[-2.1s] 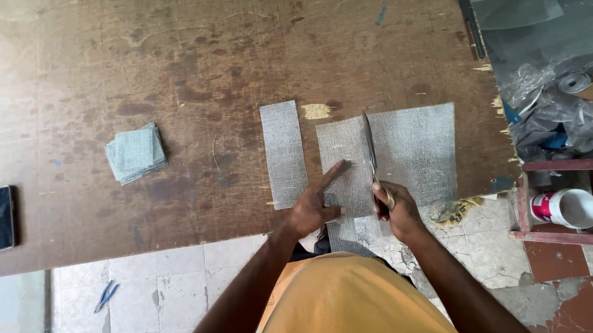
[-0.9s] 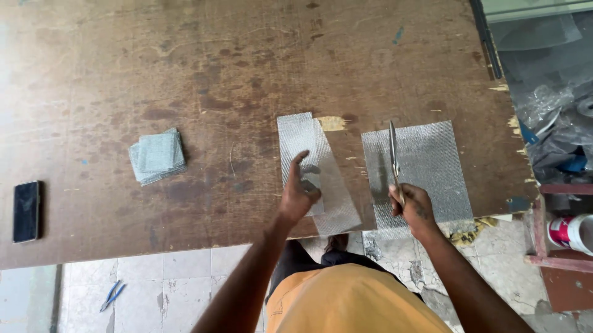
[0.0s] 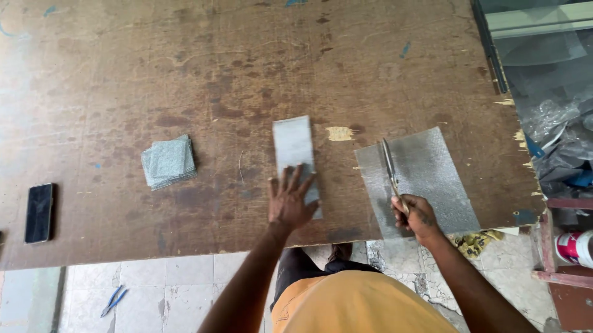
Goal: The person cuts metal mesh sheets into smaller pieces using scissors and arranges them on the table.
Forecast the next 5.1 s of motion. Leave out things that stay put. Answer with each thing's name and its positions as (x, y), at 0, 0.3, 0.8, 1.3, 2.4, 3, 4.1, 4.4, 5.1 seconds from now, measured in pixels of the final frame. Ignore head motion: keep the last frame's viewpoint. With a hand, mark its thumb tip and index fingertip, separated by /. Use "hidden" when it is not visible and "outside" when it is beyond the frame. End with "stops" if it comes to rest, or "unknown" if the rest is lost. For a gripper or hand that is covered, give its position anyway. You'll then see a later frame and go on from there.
large metal scissors: (394, 185) (368, 177) (418, 284) (405, 269) (380, 251) stops
wide wire mesh sheet: (417, 183) (383, 183) (373, 181) (372, 175) (368, 176) stops
wire mesh strip: (296, 166) (258, 172) stops
stack of wire mesh strips: (296, 168) (260, 175) hidden hidden hidden hidden hidden hidden hidden
left hand: (320, 204)/(314, 173) (305, 204)/(305, 188) (334, 234)/(333, 226) (338, 230)/(334, 222) (349, 226)/(351, 225) (348, 227)/(353, 226) (348, 228)/(355, 226) (349, 229)/(354, 228) (340, 200)/(328, 161)
right hand: (394, 198)/(394, 210) (369, 188)/(365, 202) (432, 300)/(430, 317) (414, 286)/(415, 307) (386, 265)/(377, 280) (387, 265)/(375, 279) (386, 264)/(383, 285) (383, 266)/(385, 286) (383, 268)/(390, 289)

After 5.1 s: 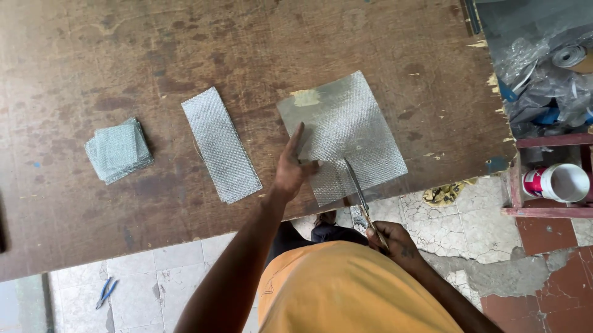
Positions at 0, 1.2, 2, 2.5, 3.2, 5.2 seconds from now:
large metal scissors: (365, 210) (370, 200) (372, 181) (374, 170) (370, 159) hidden
wide wire mesh sheet: (343, 139) (358, 141) (361, 145) (365, 154) (366, 147) hidden
left hand: (319, 165)/(302, 123) (336, 178)/(318, 128) (342, 187)/(329, 133) (347, 196)/(336, 138) (344, 194)/(333, 137) unknown
right hand: (367, 229)/(375, 247) (368, 217)/(373, 232) (375, 199)/(375, 216) (380, 187)/(380, 206) (377, 177)/(378, 195) unknown

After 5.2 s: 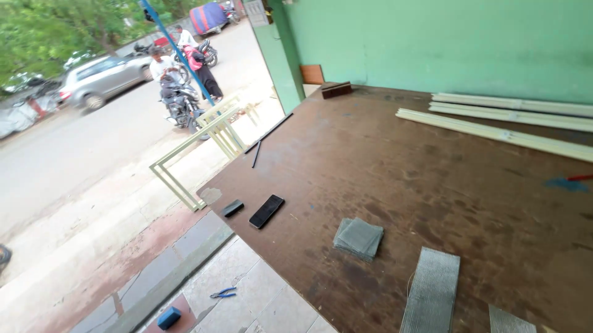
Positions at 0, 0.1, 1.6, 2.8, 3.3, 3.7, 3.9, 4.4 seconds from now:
wide wire mesh sheet: hidden hidden outside outside outside outside outside (560, 319)
wire mesh strip: hidden hidden (542, 316) (542, 318) (541, 316) (523, 310) (473, 281) (457, 277)

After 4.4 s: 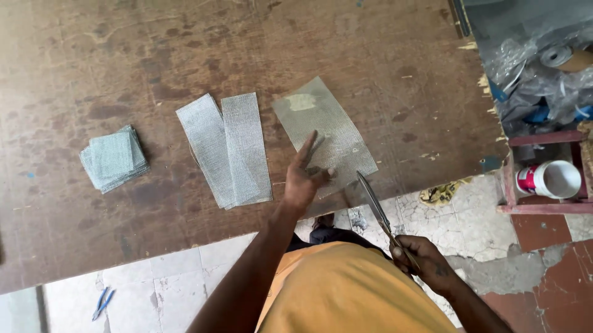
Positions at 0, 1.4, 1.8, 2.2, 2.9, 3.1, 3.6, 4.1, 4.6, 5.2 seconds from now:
large metal scissors: (386, 228) (384, 203) (385, 205) (387, 198) (385, 196) (382, 200) (384, 197) (381, 193) (378, 185) (381, 167)
wide wire mesh sheet: (324, 137) (332, 123) (333, 124) (344, 128) (346, 127) (345, 129) (342, 136) (338, 137) (341, 142) (344, 141)
left hand: (331, 174)/(311, 131) (349, 178)/(327, 129) (349, 179)/(327, 129) (357, 197)/(342, 141) (354, 196)/(336, 140) (341, 175)/(317, 120) (344, 173)/(328, 120) (345, 173)/(325, 120) (344, 178)/(330, 122) (349, 183)/(337, 124)
right hand: (393, 249)/(399, 262) (391, 230)/(391, 245) (387, 233)/(388, 245) (391, 222)/(382, 233) (386, 224)/(384, 234) (384, 227)/(384, 237) (387, 221)/(378, 231) (385, 219)/(374, 226) (384, 213)/(378, 224) (384, 198)/(378, 207)

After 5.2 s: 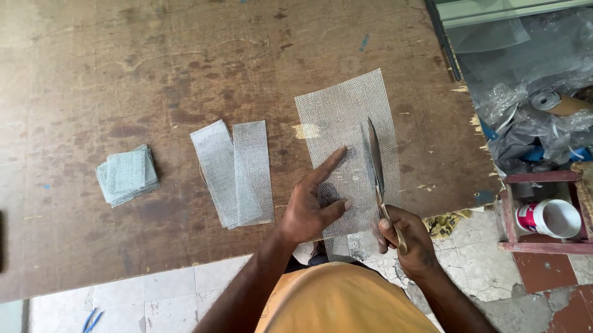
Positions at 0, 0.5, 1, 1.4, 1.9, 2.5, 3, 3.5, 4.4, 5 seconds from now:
large metal scissors: (381, 192) (381, 200) (380, 177) (379, 177) (379, 156) (377, 159) (400, 178) (403, 168) (407, 172) (356, 207)
wide wire mesh sheet: (348, 162) (350, 167) (351, 164) (351, 164) (352, 169) (344, 175) (268, 196) (261, 170) (302, 166) (312, 129)
left hand: (351, 204)/(341, 151) (347, 174)/(330, 118) (349, 178)/(334, 122) (348, 177)/(331, 122) (351, 183)/(339, 126) (349, 185)/(336, 128) (259, 186)/(217, 163) (254, 154)/(236, 144) (284, 177)/(294, 178) (289, 153)/(300, 151)
right hand: (383, 221)/(378, 231) (383, 225)/(379, 233) (384, 205)/(380, 215) (379, 203)/(376, 215) (385, 182)/(373, 194) (376, 186)/(377, 199) (394, 189)/(399, 201) (393, 192)/(400, 179) (409, 188)/(409, 188) (371, 238)/(348, 229)

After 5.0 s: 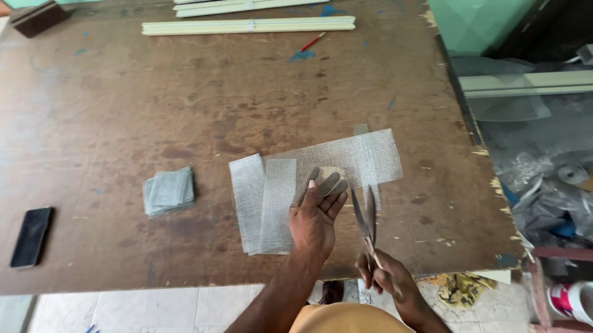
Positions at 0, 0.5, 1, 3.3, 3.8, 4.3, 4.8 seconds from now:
large metal scissors: (369, 240) (372, 229) (373, 229) hidden hidden hidden (377, 240)
wide wire mesh sheet: (334, 165) (346, 171) (344, 171) hidden hidden (320, 195) (346, 198)
left hand: (311, 183)/(321, 183) (319, 191)/(334, 188) (316, 194)/(332, 194) unknown
right hand: (382, 270)/(360, 263) (379, 257)/(365, 256) (378, 259)/(365, 257) unknown

